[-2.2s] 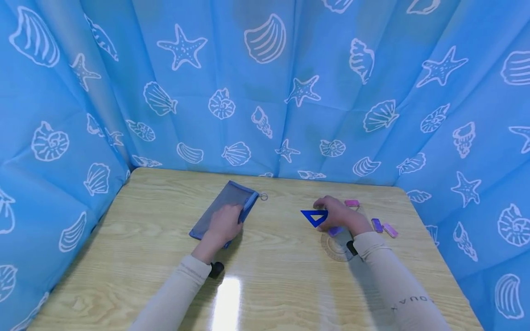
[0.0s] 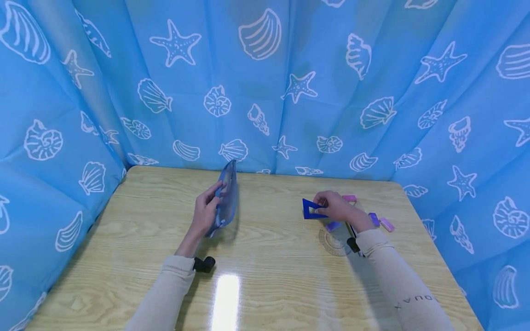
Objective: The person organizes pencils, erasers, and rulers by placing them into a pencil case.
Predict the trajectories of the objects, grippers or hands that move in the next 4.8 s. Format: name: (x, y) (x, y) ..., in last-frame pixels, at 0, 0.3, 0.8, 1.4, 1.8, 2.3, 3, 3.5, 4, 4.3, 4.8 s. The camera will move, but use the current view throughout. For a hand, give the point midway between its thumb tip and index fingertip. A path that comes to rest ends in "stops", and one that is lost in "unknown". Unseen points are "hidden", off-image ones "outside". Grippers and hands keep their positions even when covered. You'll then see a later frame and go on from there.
blue mesh pencil case: (227, 197) (229, 197) (231, 198) (243, 199) (245, 203) (242, 205) (241, 208) (243, 209) stops
blue triangle ruler: (312, 211) (310, 207) (305, 207) (299, 206) (292, 201) (276, 191) (261, 188) (257, 189) (254, 189) (253, 190) (249, 204)
left hand: (227, 187) (226, 188) (230, 187) (241, 188) (243, 191) (238, 195) (238, 197) (240, 199) (242, 200) stops
right hand: (317, 207) (314, 205) (309, 206) (303, 204) (297, 197) (282, 187) (268, 181) (264, 183) (260, 182) stops

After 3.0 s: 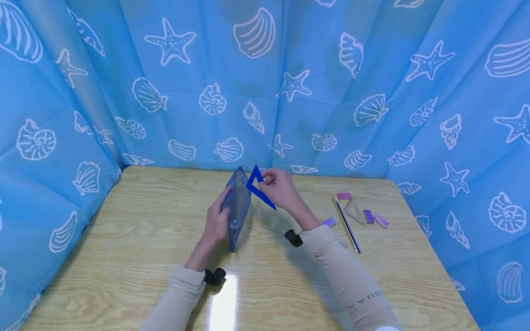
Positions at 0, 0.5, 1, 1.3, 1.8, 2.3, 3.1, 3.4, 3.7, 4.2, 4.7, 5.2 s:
blue triangle ruler: (257, 186) (253, 187) (250, 187) (249, 188) (245, 202) (244, 196) (240, 197) (233, 196) stops
left hand: (235, 195) (236, 197) (238, 198) (239, 199) (239, 200) (238, 200) (232, 203) (225, 204) stops
right hand: (264, 179) (260, 181) (256, 180) (255, 182) (256, 183) (261, 182) (290, 190) (293, 194) (297, 196) (307, 199) (322, 206) (329, 211)

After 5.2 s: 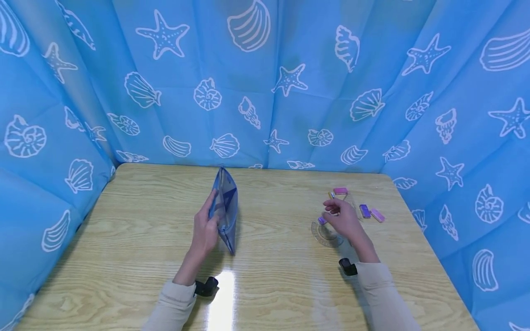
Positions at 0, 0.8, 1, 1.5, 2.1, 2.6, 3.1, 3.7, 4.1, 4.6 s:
blue mesh pencil case: (226, 209) (226, 209) (225, 209) (229, 209) (232, 210) (235, 210) stops
blue triangle ruler: (229, 195) (229, 195) (229, 196) (233, 196) (235, 197) (238, 198) (239, 199) (239, 199) (240, 200) (241, 203)
light purple eraser: (323, 220) (325, 217) (325, 217) (325, 217) (314, 213) (289, 201) (263, 185) (249, 181) (249, 186) (249, 191)
right hand: (325, 207) (328, 216) (328, 217) (328, 217) (318, 214) (294, 202) (269, 186) (256, 182) (256, 186) (255, 191)

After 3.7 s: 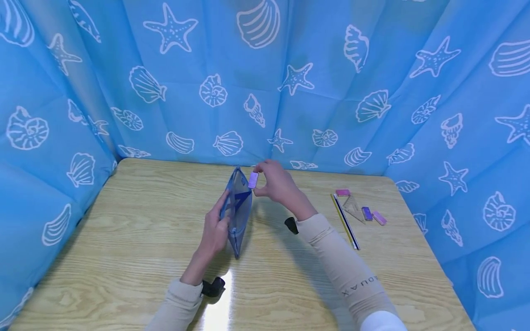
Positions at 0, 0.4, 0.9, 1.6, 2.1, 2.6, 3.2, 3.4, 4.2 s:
light purple eraser: (253, 180) (253, 185) (253, 190) (254, 198) (249, 185) (246, 187) (236, 204) stops
right hand: (259, 181) (260, 185) (258, 191) (260, 199) (254, 187) (250, 189) (252, 189) (253, 190) (284, 203)

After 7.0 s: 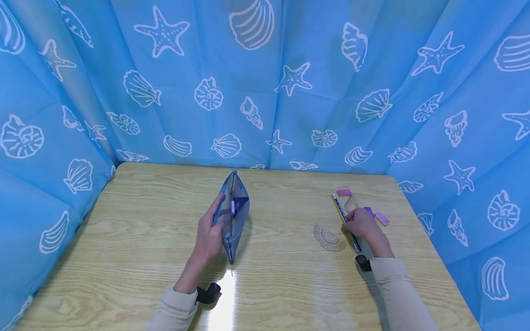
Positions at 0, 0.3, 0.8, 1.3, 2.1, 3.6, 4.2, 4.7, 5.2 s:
dark blue pencil: (348, 222) (348, 222) (350, 220) (347, 217) (330, 218) (276, 199) (259, 185) (242, 183) (233, 195)
right hand: (347, 225) (348, 222) (349, 215) (347, 209) (331, 208) (281, 186) (266, 174) (250, 171) (241, 184)

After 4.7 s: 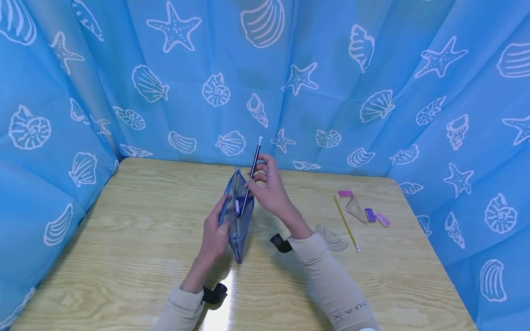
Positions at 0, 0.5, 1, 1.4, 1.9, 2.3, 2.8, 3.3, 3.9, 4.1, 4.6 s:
dark blue pencil: (251, 177) (242, 190) (241, 194) (241, 195) (241, 197) (242, 199) (241, 202) (237, 206) (236, 213) stops
right hand: (256, 168) (247, 181) (244, 184) (244, 185) (245, 188) (246, 188) (245, 191) (243, 190) (246, 186) (254, 186) (279, 198)

